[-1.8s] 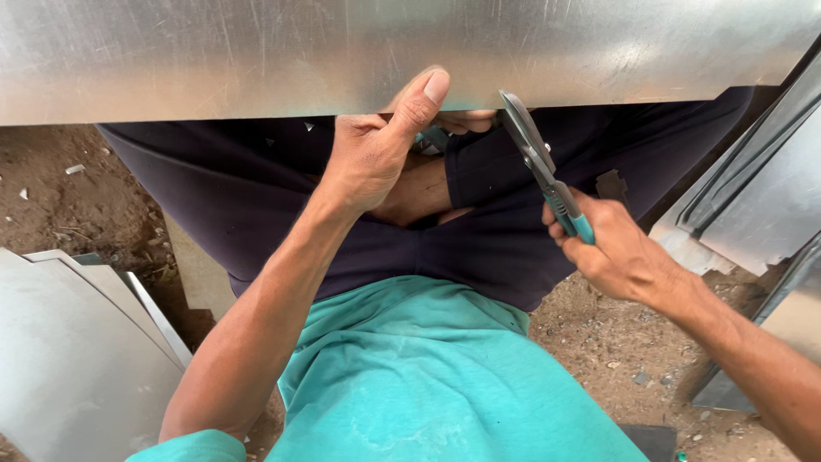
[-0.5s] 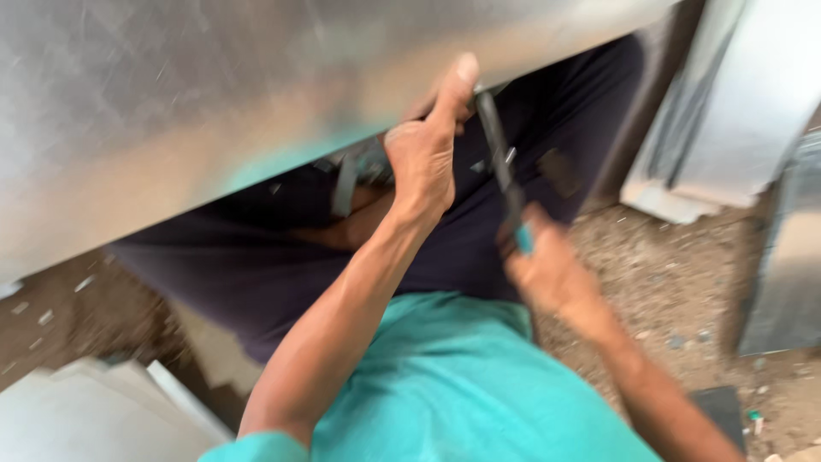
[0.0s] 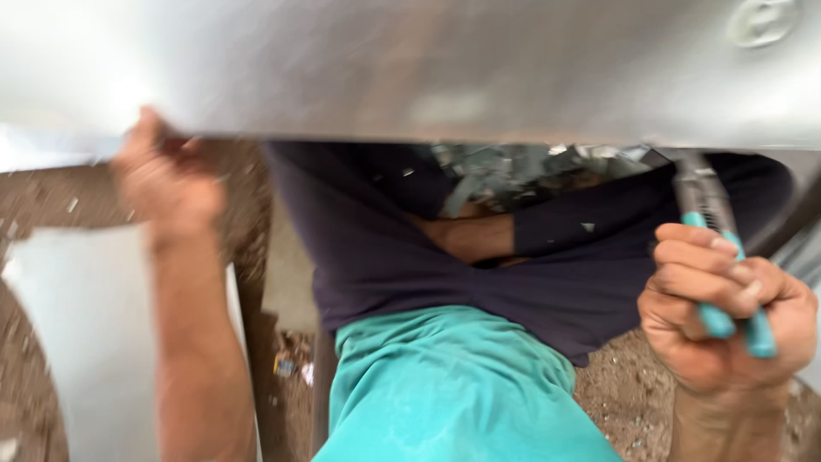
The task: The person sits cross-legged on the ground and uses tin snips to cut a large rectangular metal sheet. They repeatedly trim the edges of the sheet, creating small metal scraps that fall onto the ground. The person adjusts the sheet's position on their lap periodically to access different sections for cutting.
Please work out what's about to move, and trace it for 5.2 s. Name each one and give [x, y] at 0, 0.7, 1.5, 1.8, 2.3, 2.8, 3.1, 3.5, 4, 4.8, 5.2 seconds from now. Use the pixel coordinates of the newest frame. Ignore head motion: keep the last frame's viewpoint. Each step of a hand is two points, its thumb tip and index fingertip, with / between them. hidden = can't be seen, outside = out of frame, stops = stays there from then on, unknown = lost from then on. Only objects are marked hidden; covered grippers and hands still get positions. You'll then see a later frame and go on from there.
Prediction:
tin snips with teal handles: [712, 231] [480, 180] [514, 197] [513, 202] [540, 209] [530, 260] [525, 286] stops
large smooth metal sheet: [423, 67] [298, 84] [327, 56] [334, 69] [276, 67] outside outside [414, 24] [423, 79] [443, 33] [428, 45]
left hand: [130, 106]/[166, 107] [329, 117]/[351, 116] [455, 108]/[468, 98] [497, 130]/[504, 118] [462, 100]/[462, 113] [485, 130]/[486, 128] [508, 216]/[504, 202] [234, 167]/[231, 165] [247, 257]/[243, 213] [531, 132]/[532, 152] [523, 120]/[514, 165]
right hand: [733, 293]/[723, 262] [485, 237]/[461, 220] [468, 252]/[459, 232] [470, 249]/[465, 245] [574, 257]/[584, 236] unknown

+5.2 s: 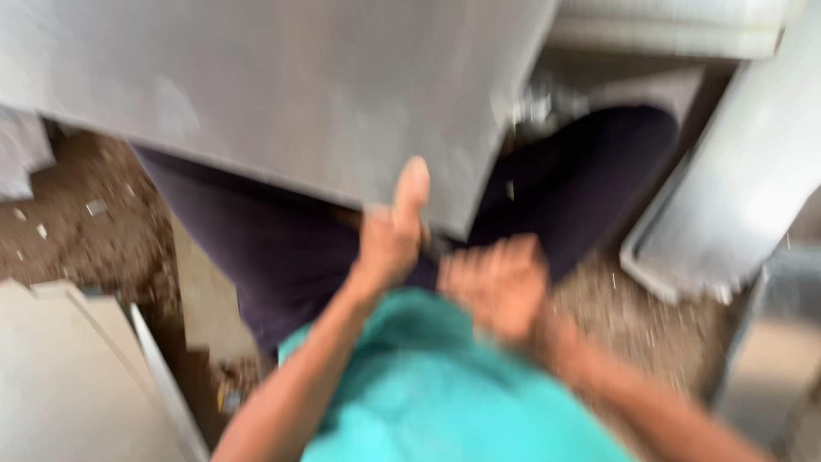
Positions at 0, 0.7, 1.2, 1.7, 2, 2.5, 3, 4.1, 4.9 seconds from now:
tin snips with teal handles: [443, 246] [443, 246] [503, 276] [617, 257] [613, 238] [598, 229] [434, 312] [236, 284] [216, 273]
large smooth metal sheet: [295, 90] [268, 98] [344, 85] [401, 64] [431, 86] [423, 90] [275, 96] [201, 117] [164, 104]
small rectangular metal strip: hidden hidden hidden hidden hidden hidden hidden [315, 195] [320, 222]
left hand: [416, 150]/[422, 192] [401, 161]/[414, 178] [352, 153]/[360, 157] [555, 147]/[552, 148] [562, 168]/[569, 174] [562, 168]/[567, 168] [166, 216]/[175, 215] [218, 261]/[234, 269] [227, 287]/[240, 284]
right hand: [508, 191]/[503, 172] [514, 111]/[506, 105] [536, 337]/[548, 306] [553, 335]/[535, 306] [551, 326]/[524, 285] [536, 309]/[521, 299] [499, 324]/[480, 313] [390, 297]/[369, 286] [379, 269]/[377, 266]

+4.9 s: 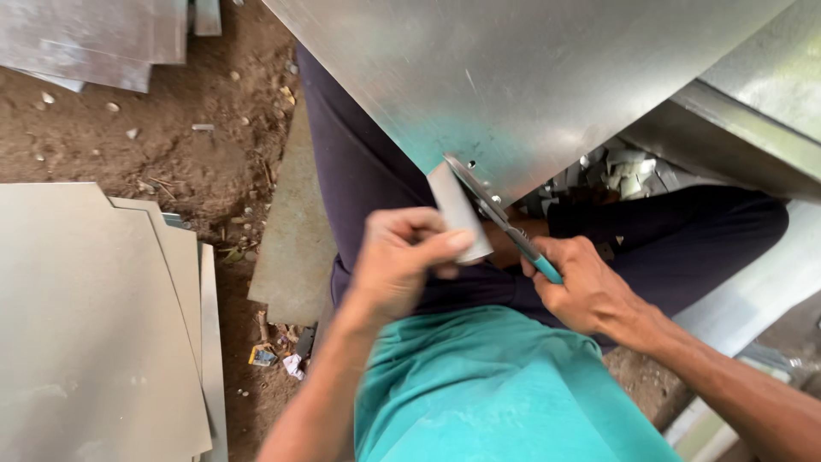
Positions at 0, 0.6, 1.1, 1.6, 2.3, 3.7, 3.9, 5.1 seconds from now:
tin snips with teal handles: [503, 221] [589, 262] [528, 221] [496, 188] [526, 209] [635, 240] [620, 233] [586, 125]
large smooth metal sheet: [526, 71] [488, 13] [446, 52] [425, 75] [438, 76] [617, 103] [586, 91] [447, 74]
small rectangular metal strip: [458, 212] [457, 178] [443, 208] stops
left hand: [460, 234]/[457, 237] [424, 201]/[425, 168] [354, 175]/[367, 187] [342, 194]/[353, 169] [382, 151]/[386, 163] [686, 193]/[676, 195] [667, 188]/[656, 190] [461, 112]/[468, 104]
right hand: [541, 276]/[533, 274] [582, 307]/[577, 299] [563, 279]/[526, 250] [549, 237]/[519, 219] [567, 267]/[531, 249] [583, 283]/[579, 270] [559, 272]/[559, 264] [630, 168]/[625, 171]

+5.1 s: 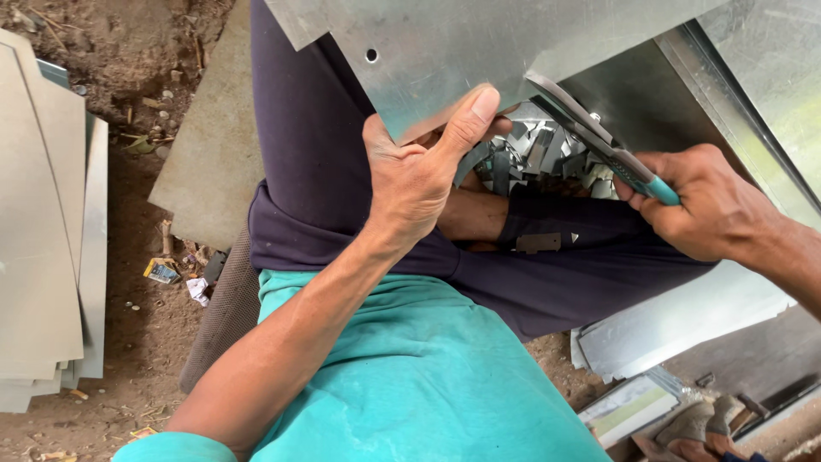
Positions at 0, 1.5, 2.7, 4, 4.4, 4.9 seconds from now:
tin snips with teal handles: [603, 141] [546, 200] [485, 206] [433, 271] stops
large smooth metal sheet: [475, 45] [503, 42] [525, 31] outside hidden hidden
large metal sheet with white stains: [776, 77] [776, 77] [776, 77] [776, 77] outside outside
left hand: [485, 108]/[493, 96] [495, 117]/[497, 115] [367, 70]/[380, 73] unknown
right hand: [638, 204]/[629, 203] [544, 284]/[520, 242] [505, 284]/[498, 274] outside outside outside

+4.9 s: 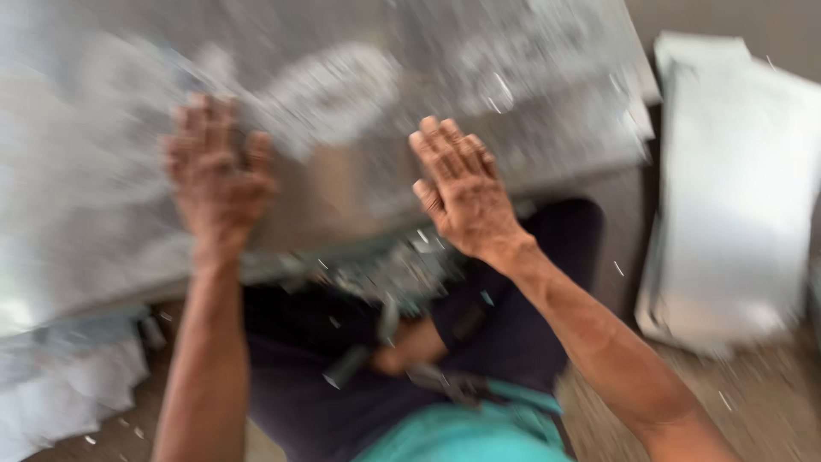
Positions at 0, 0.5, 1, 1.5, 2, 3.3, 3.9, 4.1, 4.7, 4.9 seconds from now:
tin snips with teal handles: [475, 388] [475, 388] [475, 388] [482, 399] [510, 401] [552, 324] [557, 309] [516, 334] [492, 314] [546, 305]
large metal sheet with white stains: [321, 122] [366, 176] [333, 255] [359, 255] [367, 261] [372, 259] [369, 263] [336, 258] [327, 249] [314, 257]
left hand: [263, 130]/[225, 88] [363, 130]/[331, 80] [353, 316]/[348, 304] [331, 308]/[344, 316] [372, 371]/[369, 341] [427, 296]/[442, 294] [430, 291]/[437, 278] [460, 281]/[461, 267] [480, 271]/[482, 263] [484, 257]/[487, 247]
right hand: [419, 186]/[417, 134] [593, 167]/[616, 124] [539, 372]/[536, 346] [505, 452]/[527, 432] outside [558, 388]/[545, 368] [574, 359]/[571, 356] [494, 410]/[477, 376] [450, 359]/[451, 363] [557, 377]/[556, 376]

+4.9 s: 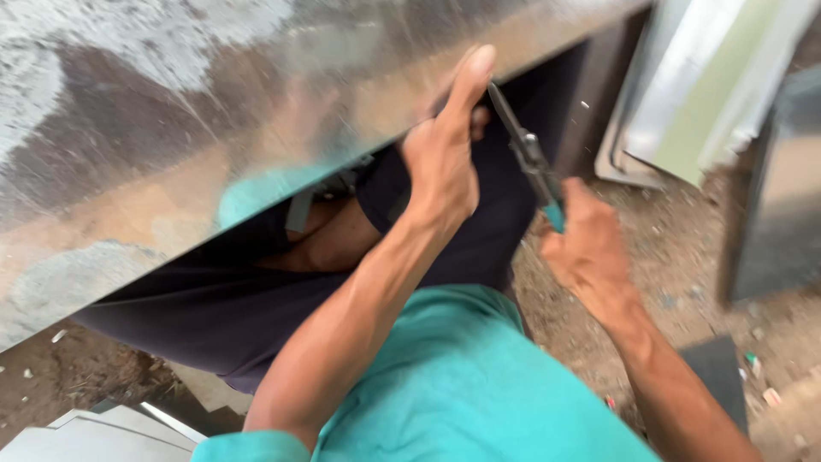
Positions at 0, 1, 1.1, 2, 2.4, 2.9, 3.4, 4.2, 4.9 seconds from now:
tin snips with teal handles: [530, 157] [528, 217] [528, 218] [428, 216] [377, 184] [391, 162] [382, 202] [438, 283] [438, 283]
large metal sheet with white stains: [218, 109] [264, 102] [256, 104] [150, 199] [149, 200] [152, 193] [137, 224] [106, 228] [159, 158]
left hand: [480, 81]/[478, 71] [512, 87]/[520, 80] [500, 99]/[504, 69] [238, 218]/[249, 205] [209, 233]/[235, 207] [225, 215]/[239, 192] [324, 178]/[322, 152] [364, 194]/[356, 170] [157, 454]/[166, 436]
right hand: [558, 233]/[556, 232] [522, 286]/[512, 281] [521, 285]/[511, 281] [466, 281]/[443, 262] [425, 239]/[399, 217] [433, 213]/[419, 206] [364, 292]/[368, 298] [513, 300]/[502, 255] [368, 186]/[380, 190]

